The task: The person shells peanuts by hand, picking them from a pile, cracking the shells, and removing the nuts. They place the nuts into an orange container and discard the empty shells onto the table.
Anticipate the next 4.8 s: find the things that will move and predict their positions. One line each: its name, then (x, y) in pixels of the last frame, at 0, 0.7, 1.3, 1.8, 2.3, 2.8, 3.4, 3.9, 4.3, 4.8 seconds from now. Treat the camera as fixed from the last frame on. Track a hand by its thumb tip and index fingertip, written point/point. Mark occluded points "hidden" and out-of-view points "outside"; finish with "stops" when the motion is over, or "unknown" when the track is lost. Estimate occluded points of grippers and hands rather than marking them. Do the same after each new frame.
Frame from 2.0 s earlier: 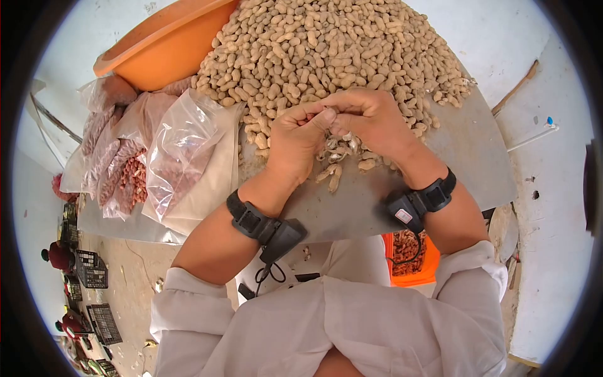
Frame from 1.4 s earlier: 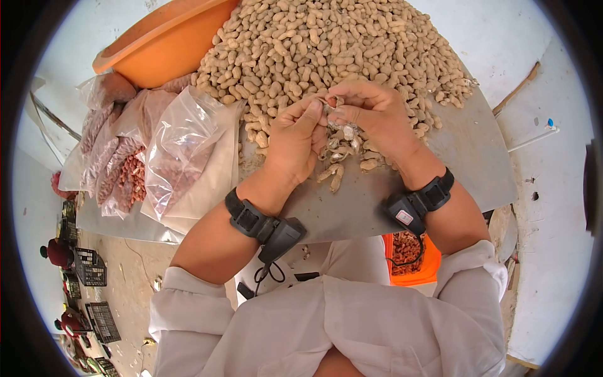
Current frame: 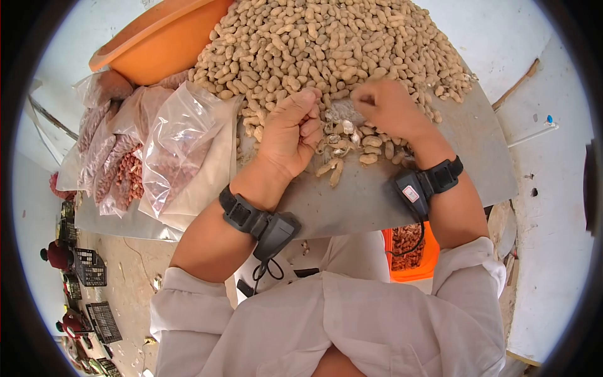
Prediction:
handful of red peanut kernels: hidden hidden hidden hidden hidden (307, 119) (324, 130) (316, 117) (330, 131) hidden
left hand: (308, 94)/(317, 93) (325, 103)/(334, 96) (319, 99)/(329, 92) (337, 108)/(337, 88) (332, 102)/(338, 88) (337, 107)/(345, 97) (344, 127)/(346, 129) (339, 112)/(340, 101) (344, 131)/(344, 136) (330, 103)/(339, 108)
right hand: (358, 110)/(356, 102) (345, 102)/(339, 92) (345, 95)/(336, 84) (338, 104)/(332, 98) (335, 100)/(327, 95) (343, 93)/(323, 81) (330, 100)/(329, 120) (343, 90)/(321, 85) (326, 110)/(332, 121) (332, 120)/(323, 101)

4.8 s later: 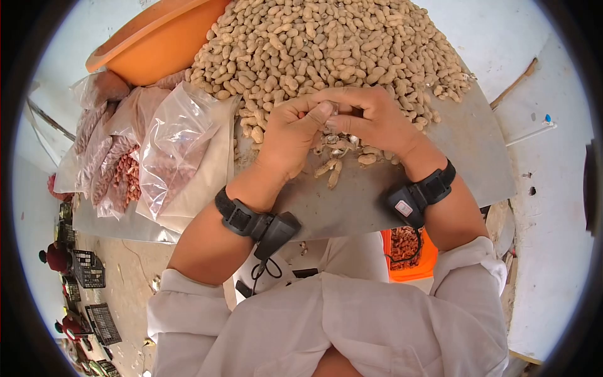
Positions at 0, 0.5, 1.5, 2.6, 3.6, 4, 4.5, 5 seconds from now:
peanut pod: hidden hidden hidden hidden (334, 96) (329, 102) (320, 95) (316, 99)
left hand: (328, 104)/(338, 109) (317, 96)/(330, 104) (321, 103)/(333, 105) (206, 107)/(205, 101) (325, 109)/(330, 100) (329, 113)/(328, 116) (315, 95)/(326, 105) (304, 96)/(317, 108)
right hand: (331, 121)/(321, 101) (338, 112)/(336, 99) (343, 105)/(339, 100) (341, 129)/(335, 118) (344, 106)/(334, 97) (337, 104)/(333, 110) (341, 94)/(326, 98) (331, 122)/(325, 110)

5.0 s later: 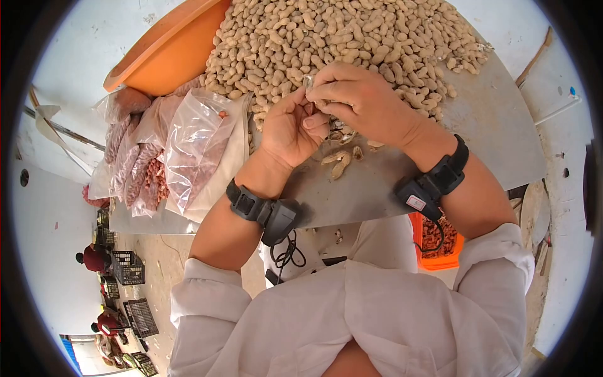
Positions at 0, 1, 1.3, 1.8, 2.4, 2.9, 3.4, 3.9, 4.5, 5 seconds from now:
peanut pod: hidden hidden (320, 85) (329, 84) (326, 93) (326, 89) (324, 91) (324, 86) (323, 90) (331, 100)
left hand: (301, 86)/(314, 96) (309, 104)/(313, 92) (314, 94)/(311, 81) (318, 93)/(323, 86) (332, 95)/(334, 77) (330, 99)/(331, 77) (315, 88)/(322, 85) (303, 86)/(317, 88) (305, 91)/(319, 95) (296, 91)/(308, 86)
right hand: (327, 107)/(317, 96) (336, 104)/(333, 102) (334, 89)/(331, 81) (332, 90)/(326, 78) (328, 101)/(326, 97) (330, 97)/(323, 87) (327, 104)/(316, 87) (323, 97)/(321, 84) (331, 98)/(317, 82) (341, 97)/(335, 94)

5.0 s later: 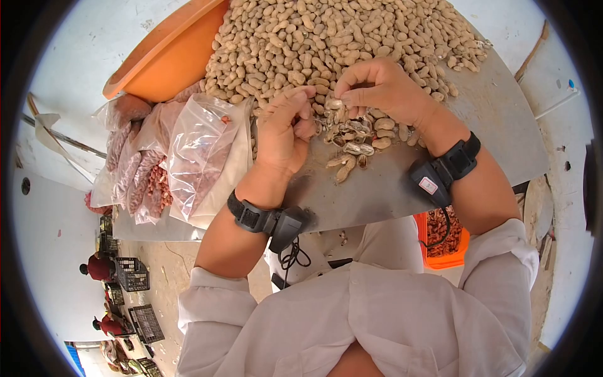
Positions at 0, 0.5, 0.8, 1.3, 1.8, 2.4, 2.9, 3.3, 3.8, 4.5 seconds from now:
left hand: (299, 94)/(311, 89) (335, 109)/(338, 103) (336, 117)/(338, 106) (329, 109)/(333, 99) (327, 112)/(331, 101) (322, 118)/(328, 106) (316, 104)/(324, 97) (317, 99)/(329, 96) (279, 82)/(290, 86) (318, 113)/(320, 103)
right hand: (345, 100)/(339, 96) (343, 112)/(333, 100) (345, 105)/(334, 96) (340, 106)/(329, 94) (339, 111)/(327, 98) (334, 116)/(330, 106) (338, 105)/(329, 95) (334, 109)/(331, 101) (342, 102)/(345, 101) (341, 100)/(343, 99)

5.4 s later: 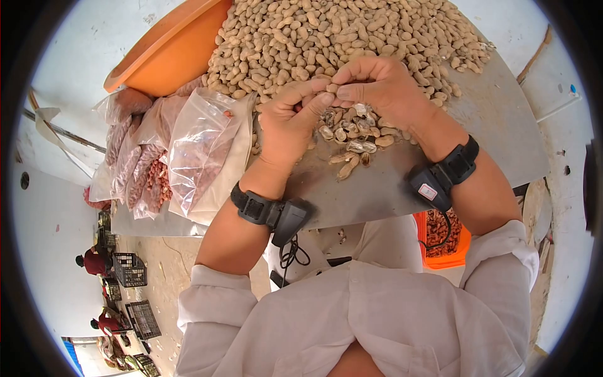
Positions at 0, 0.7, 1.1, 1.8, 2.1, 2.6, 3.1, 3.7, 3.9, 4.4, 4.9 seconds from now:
peanut pod: hidden hidden hidden hidden hidden hidden hidden hidden hidden (317, 74) (332, 83)
handful of red peanut kernels: (302, 104) (303, 111) hidden hidden hidden (317, 109) hidden hidden hidden hidden hidden
left hand: (329, 98)/(325, 85) (326, 98)/(327, 97) (323, 97)/(326, 101) (313, 83)/(325, 84) (315, 85)/(327, 89) (315, 89)/(327, 98) (323, 102)/(336, 99) (321, 102)/(321, 81) (321, 100)/(323, 81) (319, 79)/(318, 70) (332, 87)/(338, 77)
right hand: (342, 89)/(335, 83) (339, 105)/(332, 95) (335, 108)/(325, 94) (339, 91)/(337, 71) (341, 88)/(335, 69) (338, 90)/(326, 76) (356, 81)/(341, 65) (347, 87)/(340, 78) (347, 90)/(341, 80) (348, 84)/(341, 71) (341, 91)/(335, 72)

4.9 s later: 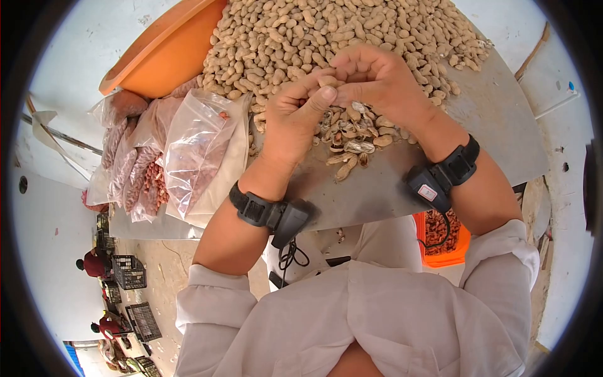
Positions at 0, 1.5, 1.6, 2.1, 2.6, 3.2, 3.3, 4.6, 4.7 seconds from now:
handful of red peanut kernels: hidden hidden hidden (317, 109) hidden hidden hidden (295, 99) (296, 99)
left hand: (329, 87)/(335, 76) (308, 76)/(326, 77) (303, 80)/(323, 85) (312, 85)/(326, 93) (296, 94)/(296, 93) (295, 113)/(298, 101) (295, 112)/(297, 100) (323, 92)/(322, 78) (324, 92)/(325, 79)
right hand: (338, 90)/(331, 70) (333, 87)/(322, 65) (335, 90)/(325, 70) (343, 92)/(331, 79) (358, 86)/(345, 83) (346, 89)/(340, 86) (346, 90)/(339, 87) (339, 85)/(331, 76) (338, 89)/(331, 76)

